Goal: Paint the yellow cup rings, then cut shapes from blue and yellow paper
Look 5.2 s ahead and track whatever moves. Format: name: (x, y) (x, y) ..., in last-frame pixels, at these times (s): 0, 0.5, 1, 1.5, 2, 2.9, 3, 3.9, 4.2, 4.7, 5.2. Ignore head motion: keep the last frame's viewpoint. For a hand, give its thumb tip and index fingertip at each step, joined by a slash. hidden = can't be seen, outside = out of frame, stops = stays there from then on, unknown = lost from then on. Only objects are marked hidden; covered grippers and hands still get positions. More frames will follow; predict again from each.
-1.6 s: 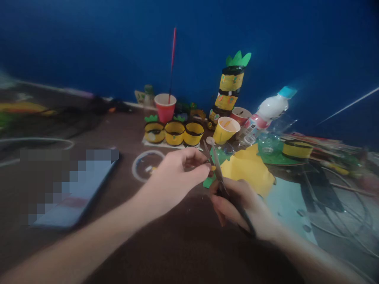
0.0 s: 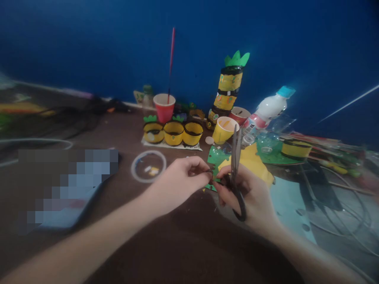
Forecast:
black-handled scissors: (233, 177) (236, 173) (238, 170) (221, 179) stops
small yellow paper piece: (213, 177) (216, 179) (217, 178) (215, 169) (215, 169) (215, 169) (215, 169) (214, 169) (213, 168) (213, 167) (213, 171)
left hand: (213, 174)/(210, 179) (214, 176)/(212, 178) (218, 177)/(214, 181) (211, 172)/(209, 172) (211, 170)/(208, 172) (212, 169)/(208, 173) (211, 169)/(208, 174) (210, 169)/(206, 173) (209, 169)/(207, 172) (208, 167)/(207, 171) (209, 172)/(208, 174)
right hand: (214, 185)/(218, 181) (213, 183)/(222, 181) (218, 178)/(222, 180) (207, 198)/(213, 200) (209, 197)/(214, 200) (209, 196)/(215, 200) (208, 196)/(214, 200) (209, 197)/(215, 203) stops

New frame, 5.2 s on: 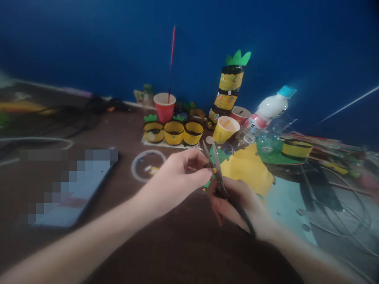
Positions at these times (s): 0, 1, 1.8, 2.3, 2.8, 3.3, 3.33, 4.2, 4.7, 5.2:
black-handled scissors: (220, 181) (218, 181) (217, 180) (217, 181) (217, 181) (220, 176) (221, 175) (222, 168) (221, 167) (234, 157)
yellow paper sheet: (248, 168) (248, 168) (248, 168) (248, 168) (248, 168) (248, 168) (248, 168) (248, 168) (248, 168) (243, 182)
small yellow paper piece: (214, 170) (211, 172) (209, 172) (209, 172) (209, 172) (206, 168) (204, 167) (177, 162) stops
left hand: (210, 172)/(209, 173) (208, 173)/(208, 177) (206, 173)/(205, 177) (206, 173)/(205, 177) (207, 172)/(204, 176) (206, 167)/(199, 170) (204, 166)/(198, 168) (177, 161)/(175, 163) (175, 154)/(177, 156) (177, 151)/(177, 155)
right hand: (210, 199)/(216, 205) (211, 204)/(216, 209) (212, 203)/(217, 209) (212, 202)/(215, 208) (212, 203)/(217, 209) (210, 193)/(217, 201) (210, 191)/(217, 199) (211, 178)/(215, 183) (211, 177)/(215, 182) (231, 163)/(227, 154)

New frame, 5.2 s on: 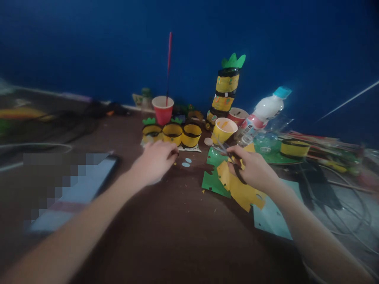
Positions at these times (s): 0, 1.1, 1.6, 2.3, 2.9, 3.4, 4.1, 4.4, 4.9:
black-handled scissors: (232, 158) (277, 149) (235, 162) (216, 175) (222, 170) stops
yellow paper sheet: (240, 183) (221, 185) (186, 100) (204, 113) (196, 125) (196, 120) (194, 124) (196, 124) (191, 129)
left hand: (176, 154)/(176, 157) (202, 180)/(204, 193) (176, 133)/(175, 125) (197, 152)/(194, 141) (201, 159)/(197, 148) (202, 163)/(192, 150) (204, 166)/(196, 155) (206, 168)/(200, 160) (201, 161)/(193, 148)
right hand: (229, 164)/(225, 155) (247, 160)/(246, 152) (223, 173)/(226, 176) (204, 184)/(204, 184) (212, 180)/(207, 181) (213, 181)/(211, 187) stops

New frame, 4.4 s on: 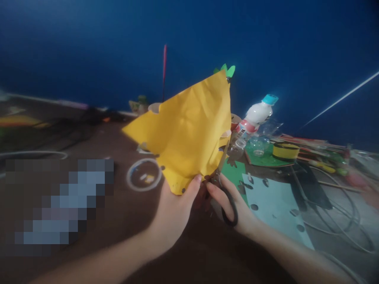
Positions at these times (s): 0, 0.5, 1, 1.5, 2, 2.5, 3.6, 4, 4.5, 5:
black-handled scissors: (217, 176) (216, 176) (215, 177) (213, 180) (210, 186) (208, 190) (202, 197) (201, 198) (201, 194) (207, 192)
yellow paper sheet: (188, 133) (184, 137) (193, 132) (198, 127) (209, 126) (218, 133) (229, 153) (230, 156) (213, 158) (226, 155)
left hand: (199, 173)/(194, 165) (195, 166)/(187, 154) (193, 162)/(190, 148) (191, 159)/(184, 150) (190, 154)/(186, 140) (188, 153)/(187, 141) (188, 161)/(190, 150) (192, 167)/(194, 158) (185, 153)/(183, 130) (198, 176)/(199, 151)
right hand: (206, 183)/(203, 191) (206, 184)/(205, 193) (205, 184)/(205, 193) (202, 188)/(206, 196) (197, 195)/(203, 202) (194, 200)/(202, 206) (193, 215)/(200, 215) (194, 219)/(201, 219) (192, 212)/(198, 215) (195, 206)/(202, 209)

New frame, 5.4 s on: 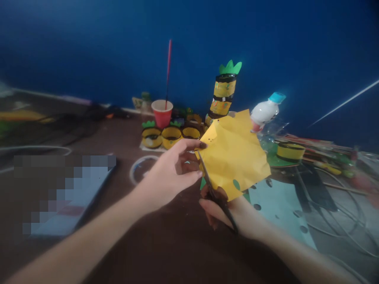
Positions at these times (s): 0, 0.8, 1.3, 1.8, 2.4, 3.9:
black-handled scissors: (212, 190) (210, 190) (217, 203) (237, 167) (216, 178) (211, 187)
yellow paper sheet: (233, 154) (232, 155) (262, 162) (258, 193) stops
small yellow paper piece: hidden hidden hidden (212, 178) (205, 188) (206, 165)
left hand: (203, 172)/(205, 149) (203, 172)/(204, 148) (228, 181)/(234, 155) (221, 185)/(229, 163) (208, 194)/(214, 160) (205, 169)/(199, 175)
right hand: (197, 201)/(204, 202) (197, 202)/(204, 205) (205, 234)/(211, 227) (223, 174)/(224, 182) (204, 189)/(209, 192) (201, 200)/(206, 203)

